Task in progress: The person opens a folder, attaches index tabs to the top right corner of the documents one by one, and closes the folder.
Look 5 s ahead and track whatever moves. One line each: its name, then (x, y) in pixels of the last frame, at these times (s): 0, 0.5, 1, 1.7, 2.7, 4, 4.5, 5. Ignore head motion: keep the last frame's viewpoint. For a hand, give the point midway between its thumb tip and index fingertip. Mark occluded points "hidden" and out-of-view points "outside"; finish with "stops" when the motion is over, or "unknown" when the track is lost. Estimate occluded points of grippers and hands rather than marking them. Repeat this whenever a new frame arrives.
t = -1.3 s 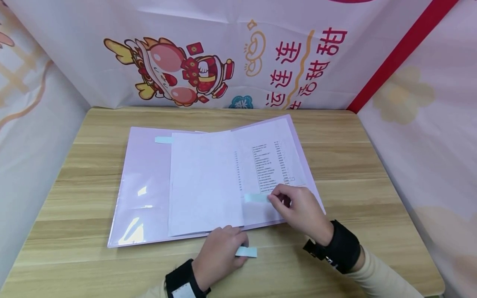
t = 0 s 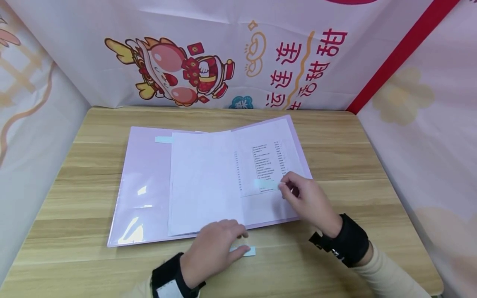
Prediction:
light blue index tab: (267, 184) (284, 153) (297, 123) (288, 125) (288, 139) stops
left hand: (245, 242) (247, 185) (258, 137) (274, 140) (272, 161) (277, 154) stops
right hand: (277, 187) (292, 160) (302, 127) (293, 122) (291, 136) stops

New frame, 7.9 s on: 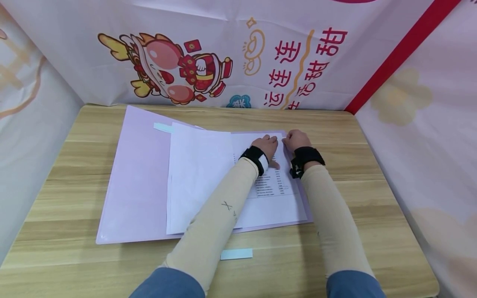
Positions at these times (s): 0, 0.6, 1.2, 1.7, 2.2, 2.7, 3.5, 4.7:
left hand: (274, 155) (274, 155) (274, 155) (274, 156) (274, 156) (269, 157) (240, 149) (150, 206)
right hand: (282, 141) (282, 140) (283, 139) (282, 141) (283, 142) (283, 141) (277, 138) (193, 227)

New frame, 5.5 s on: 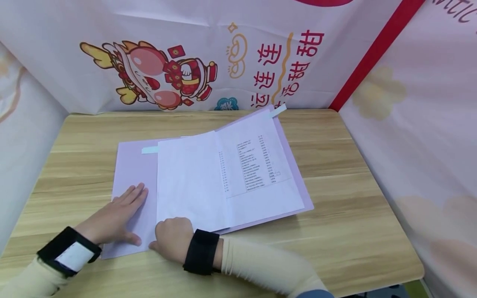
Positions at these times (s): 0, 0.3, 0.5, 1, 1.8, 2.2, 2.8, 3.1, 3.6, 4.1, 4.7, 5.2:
bunch of printed pages: (191, 183) (191, 182) (192, 183) (194, 184) (194, 178) (205, 167) (238, 165) (252, 165) (258, 172) (257, 178) stops
right hand: (156, 242) (157, 242) (158, 244) (157, 243) (172, 234) (202, 213) (262, 201) (287, 203) (302, 208) (297, 216) (293, 220) (295, 221)

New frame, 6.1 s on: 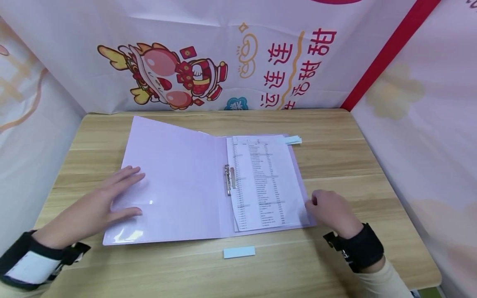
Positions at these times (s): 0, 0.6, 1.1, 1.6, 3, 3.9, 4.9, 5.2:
purple folder: (212, 184) (212, 184) (212, 184) (212, 184) (200, 168) (235, 170) (253, 172) (253, 175)
left hand: (140, 193) (82, 151) (99, 172) (110, 180) (97, 154) (204, 128) (226, 169) (229, 178)
right hand: (308, 207) (270, 182) (225, 177) (225, 182) (224, 168) unknown

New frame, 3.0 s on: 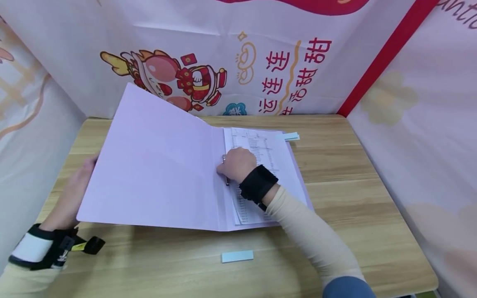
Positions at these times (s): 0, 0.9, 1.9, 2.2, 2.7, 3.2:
purple folder: (200, 171) (234, 173) (252, 175) (252, 179) stops
left hand: (98, 157) (205, 132) (225, 172) (228, 181) (231, 188) (231, 191)

